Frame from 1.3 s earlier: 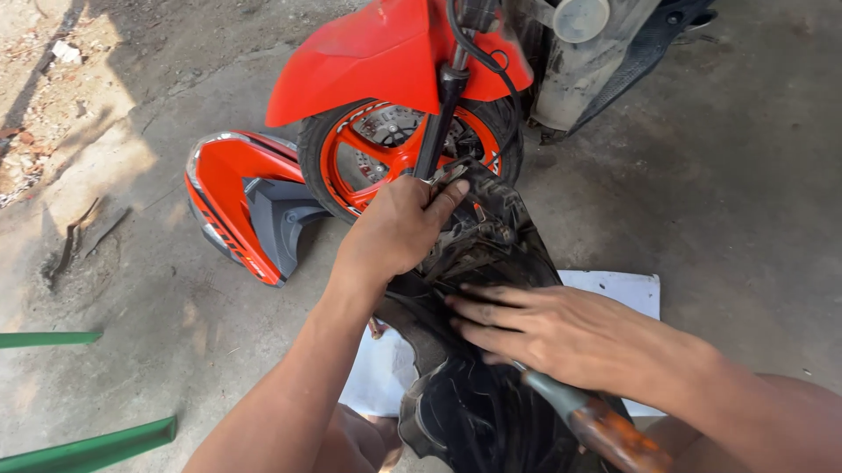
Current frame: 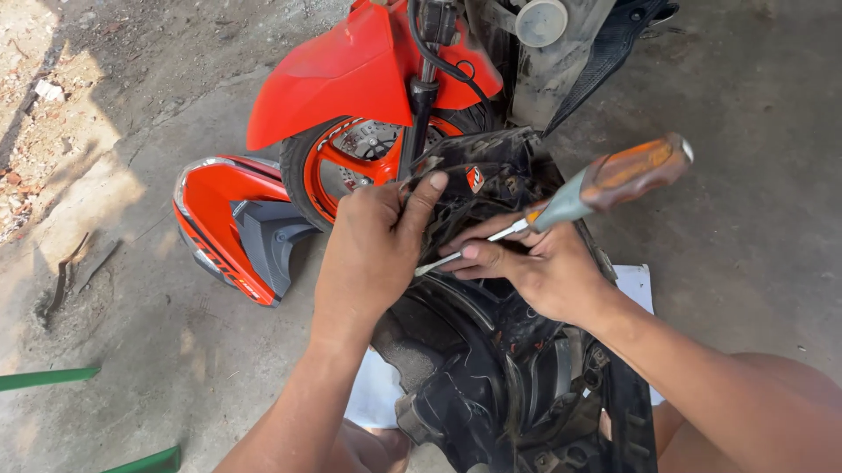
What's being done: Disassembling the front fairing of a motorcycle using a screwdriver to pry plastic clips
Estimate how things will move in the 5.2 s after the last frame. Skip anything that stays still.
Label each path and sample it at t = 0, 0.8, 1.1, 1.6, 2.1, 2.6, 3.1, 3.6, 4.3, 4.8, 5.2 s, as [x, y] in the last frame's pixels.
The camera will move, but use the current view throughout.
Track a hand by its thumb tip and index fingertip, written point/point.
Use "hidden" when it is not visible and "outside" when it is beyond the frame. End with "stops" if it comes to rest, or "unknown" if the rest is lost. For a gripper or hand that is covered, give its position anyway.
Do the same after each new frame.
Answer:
black plastic fairing panel: [507, 315] [503, 302] [519, 255] [523, 249] [519, 247] [510, 266] [503, 254] [495, 243] [528, 266] [523, 260] [529, 253]
screwdriver with amber and grey handle: [563, 206] [576, 213] [666, 164] [664, 215] [657, 208] [656, 254] [643, 239] [703, 208] [605, 256] [615, 262] [677, 86]
left hand: [437, 175]/[404, 249] [434, 176]/[392, 250] [382, 169]/[367, 245] [414, 179]/[386, 236] [416, 183]/[397, 228] [409, 197]/[378, 254] [361, 195]/[354, 258] [329, 174]/[339, 237] [359, 166]/[361, 233] [376, 170]/[379, 226] [379, 168]/[384, 224]
right hand: [469, 254]/[459, 247] [475, 250]/[464, 241] [557, 162]/[554, 148] [551, 197]/[546, 186] [545, 189]/[554, 189] [553, 205]/[583, 210] [540, 198]/[573, 204] [579, 164]/[612, 162] [511, 209]/[543, 217] [521, 210]/[545, 209] [559, 126]/[589, 118]

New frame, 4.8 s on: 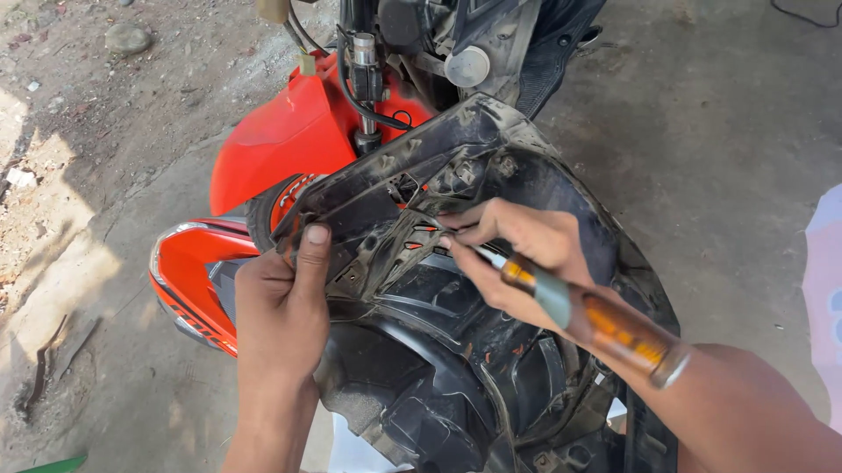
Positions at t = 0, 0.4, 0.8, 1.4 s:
screwdriver with amber and grey handle: [542, 289] [572, 122] [550, 126] [563, 131]
right hand: [454, 251]/[472, 249] [480, 168]/[505, 158] [467, 180]/[482, 170] [477, 176]/[504, 169]

